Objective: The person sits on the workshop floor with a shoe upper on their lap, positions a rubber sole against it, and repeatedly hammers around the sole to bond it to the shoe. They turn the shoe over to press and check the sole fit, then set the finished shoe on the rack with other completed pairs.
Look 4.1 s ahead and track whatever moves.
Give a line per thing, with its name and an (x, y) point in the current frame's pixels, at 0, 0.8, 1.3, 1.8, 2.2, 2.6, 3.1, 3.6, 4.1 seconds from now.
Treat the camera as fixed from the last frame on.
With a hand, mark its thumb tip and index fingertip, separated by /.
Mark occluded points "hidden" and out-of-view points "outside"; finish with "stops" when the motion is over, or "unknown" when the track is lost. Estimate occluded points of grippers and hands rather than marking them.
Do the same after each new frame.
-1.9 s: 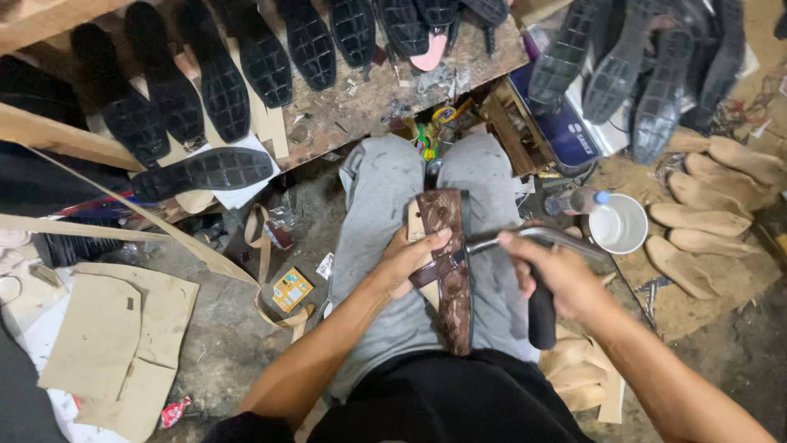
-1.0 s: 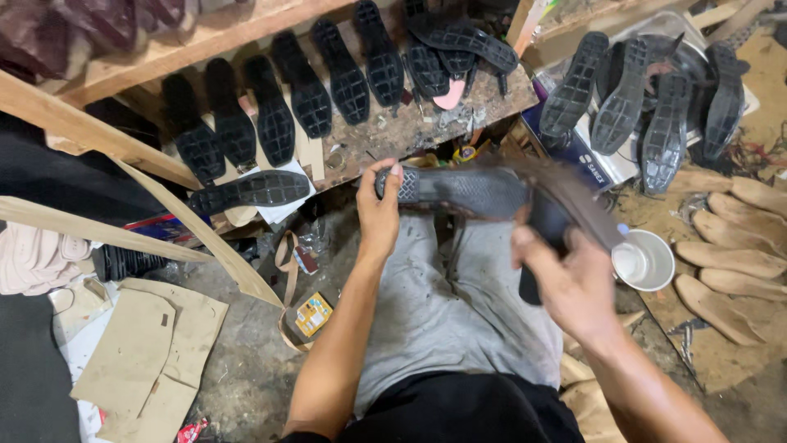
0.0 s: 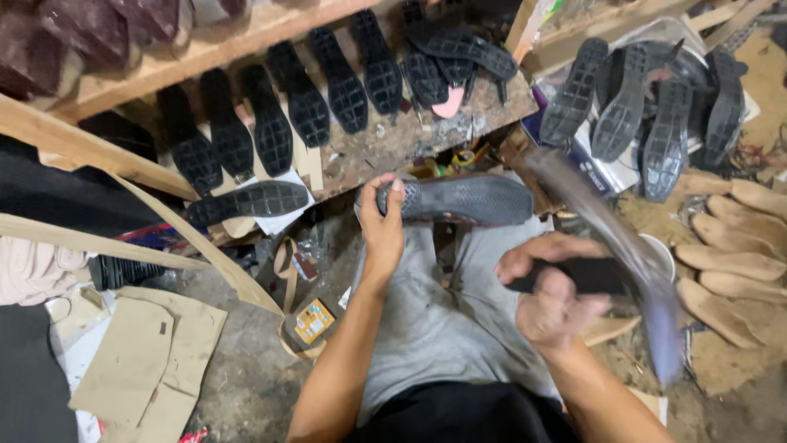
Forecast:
brown patterned shoe with buckle strap and black sole: (453, 201) (452, 201) (450, 199) (460, 202) (463, 200) (462, 195) (460, 209) (457, 216) (468, 224)
metal cobbler's hammer with black handle: (603, 271) (650, 276) (578, 224) (444, 232) (436, 230) (468, 231) (535, 382) (540, 377) (540, 377)
left hand: (398, 185)/(395, 179) (390, 184)/(387, 179) (413, 203)/(390, 179) (432, 225)/(401, 181) (431, 222)/(403, 178) (430, 222)/(401, 179) (362, 194)/(396, 181) (361, 188)/(404, 171) (481, 294)/(445, 176)
right hand: (543, 272)/(544, 250) (586, 263)/(575, 265) (549, 245)/(549, 258) (446, 245)/(451, 225) (439, 248)/(445, 234) (451, 254)/(456, 237) (557, 329)/(565, 323) (471, 254)/(513, 176) (479, 264)/(504, 171)

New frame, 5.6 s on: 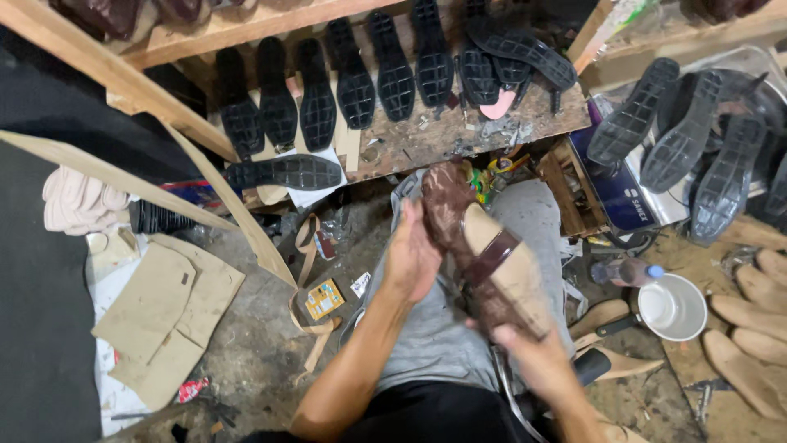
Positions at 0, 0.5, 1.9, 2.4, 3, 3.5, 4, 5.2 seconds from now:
brown patterned shoe with buckle strap and black sole: (482, 252) (466, 258) (446, 270) (478, 246) (484, 229) (483, 229) (482, 232) (440, 265)
left hand: (408, 202)/(443, 186) (412, 196)/(463, 189) (395, 191)/(452, 183) (403, 202)/(431, 181) (411, 223)/(413, 198) (391, 209)/(423, 195) (393, 210)/(424, 196) (375, 209)/(417, 193)
right hand: (496, 326)/(506, 272) (445, 344)/(515, 282) (437, 348)/(527, 302) (520, 312)/(542, 254) (553, 234)/(512, 237) (547, 241)/(511, 239) (546, 244)/(511, 241) (451, 316)/(471, 265)

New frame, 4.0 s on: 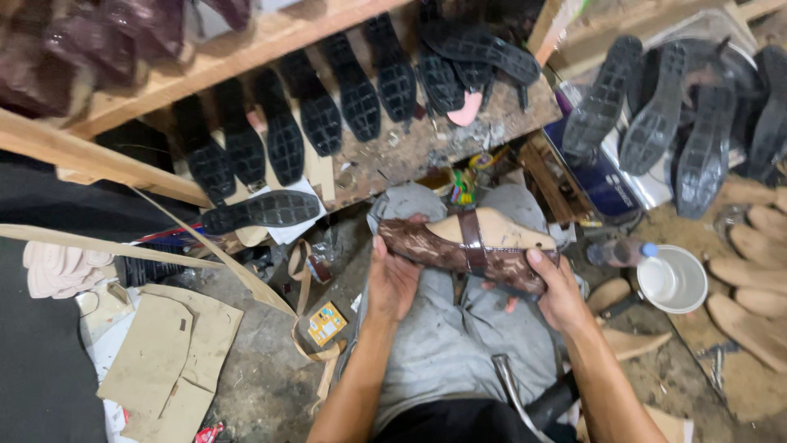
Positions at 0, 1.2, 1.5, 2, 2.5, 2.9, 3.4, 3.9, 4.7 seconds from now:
brown patterned shoe with buckle strap and black sole: (467, 246) (431, 284) (426, 288) (531, 192) (574, 153) (573, 188) (561, 168) (549, 176) (535, 173)
left hand: (374, 238)/(403, 217) (357, 237)/(396, 214) (356, 235)/(394, 216) (420, 281)/(406, 244) (415, 271)/(406, 240) (416, 277)/(407, 243) stops
right hand: (534, 250)/(499, 249) (450, 335)/(463, 279) (445, 331)/(456, 275) (541, 241)/(555, 201) (576, 202)/(593, 168) (580, 218)/(580, 192) (605, 179)/(567, 166) (578, 174)/(562, 163) (571, 168)/(539, 160)

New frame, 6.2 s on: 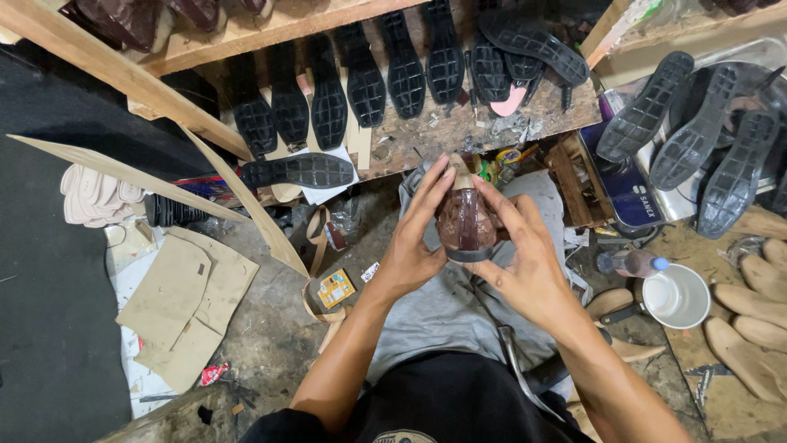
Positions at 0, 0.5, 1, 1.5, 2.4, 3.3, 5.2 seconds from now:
brown patterned shoe with buckle strap and black sole: (465, 215) (469, 208) (476, 189) (492, 196) (443, 243) (596, 233) outside
left hand: (452, 243)/(455, 170) (460, 248)/(456, 164) (501, 233)/(506, 177) (516, 244)/(520, 177) (396, 251)/(427, 212) (447, 224)/(452, 216) unknown
right hand: (459, 265)/(478, 177) (465, 255)/(482, 170) (485, 231)/(489, 161) (506, 236)/(507, 168) (496, 261)/(487, 221) (628, 265)/(600, 246) outside

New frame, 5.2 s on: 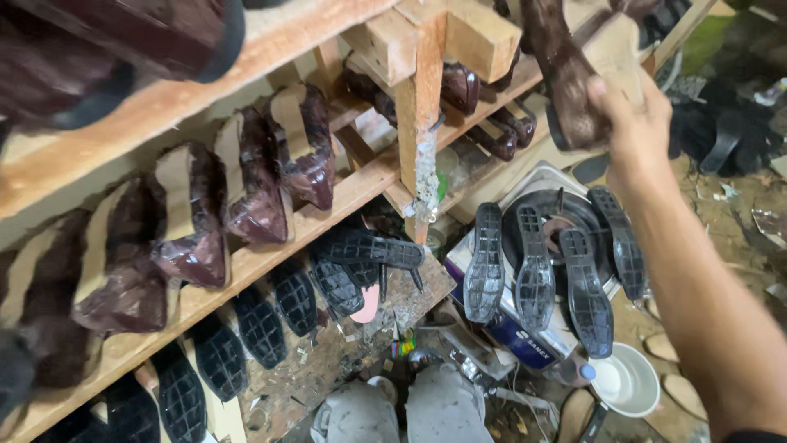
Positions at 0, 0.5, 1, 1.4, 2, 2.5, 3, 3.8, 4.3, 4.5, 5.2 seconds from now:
brown patterned shoe with buckle strap and black sole: (580, 68) (542, 16) hidden hidden hidden hidden hidden hidden hidden hidden hidden
brown lasted shoe upper with bare tan insole: hidden hidden (526, 9) (563, 7) outside outside outside outside outside outside outside
right hand: (597, 91)/(603, 66) (534, 4)/outside (477, 56)/outside (550, 38)/outside outside outside outside outside outside outside outside

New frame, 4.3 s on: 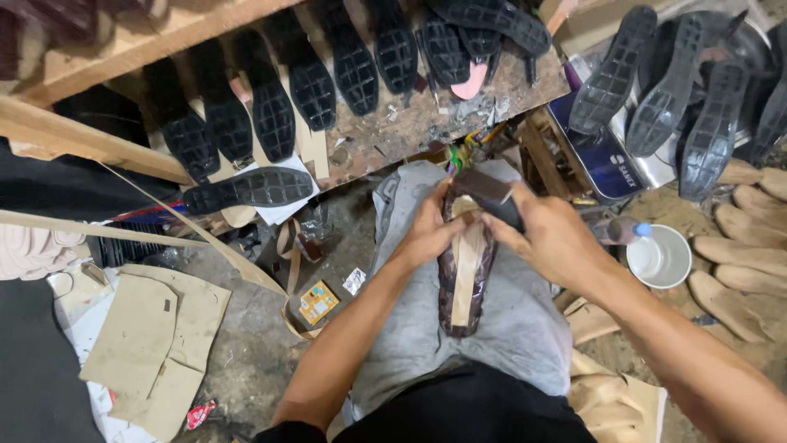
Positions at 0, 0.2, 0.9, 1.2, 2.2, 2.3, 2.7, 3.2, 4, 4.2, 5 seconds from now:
metal cobbler's hammer with black handle: (498, 201) (547, 206) (530, 222) (603, 282) (521, 255) (516, 253) (502, 241) (498, 245) hidden hidden hidden
brown lasted shoe upper with bare tan insole: (466, 261) (467, 256) (465, 262) (463, 252) (366, 204) (364, 204) (366, 201) (368, 202) (476, 258) (468, 248) (463, 248)
black rubber sole: (497, 16) (497, 16) (497, 16) (497, 16) (497, 16) (497, 16) (497, 16) (497, 16) (497, 16) (474, 8) (493, 35)
left hand: (478, 218)/(471, 182) (478, 216)/(470, 183) (476, 214)/(470, 180) (472, 246)/(467, 196) (315, 193)/(297, 171) (308, 199)/(295, 180) (304, 200)/(295, 187) (314, 192)/(302, 176) (452, 197)/(470, 181) (440, 191)/(463, 178) (437, 191)/(458, 178)
right hand: (491, 223)/(499, 197) (501, 212)/(509, 190) (510, 251)/(519, 259) (563, 296)/(564, 283) (497, 267)/(496, 266) (495, 268)/(495, 265) (483, 257)/(487, 245) (484, 265)/(489, 251) (531, 85)/(528, 74) (491, 28)/(482, 0) (521, 17)/outside

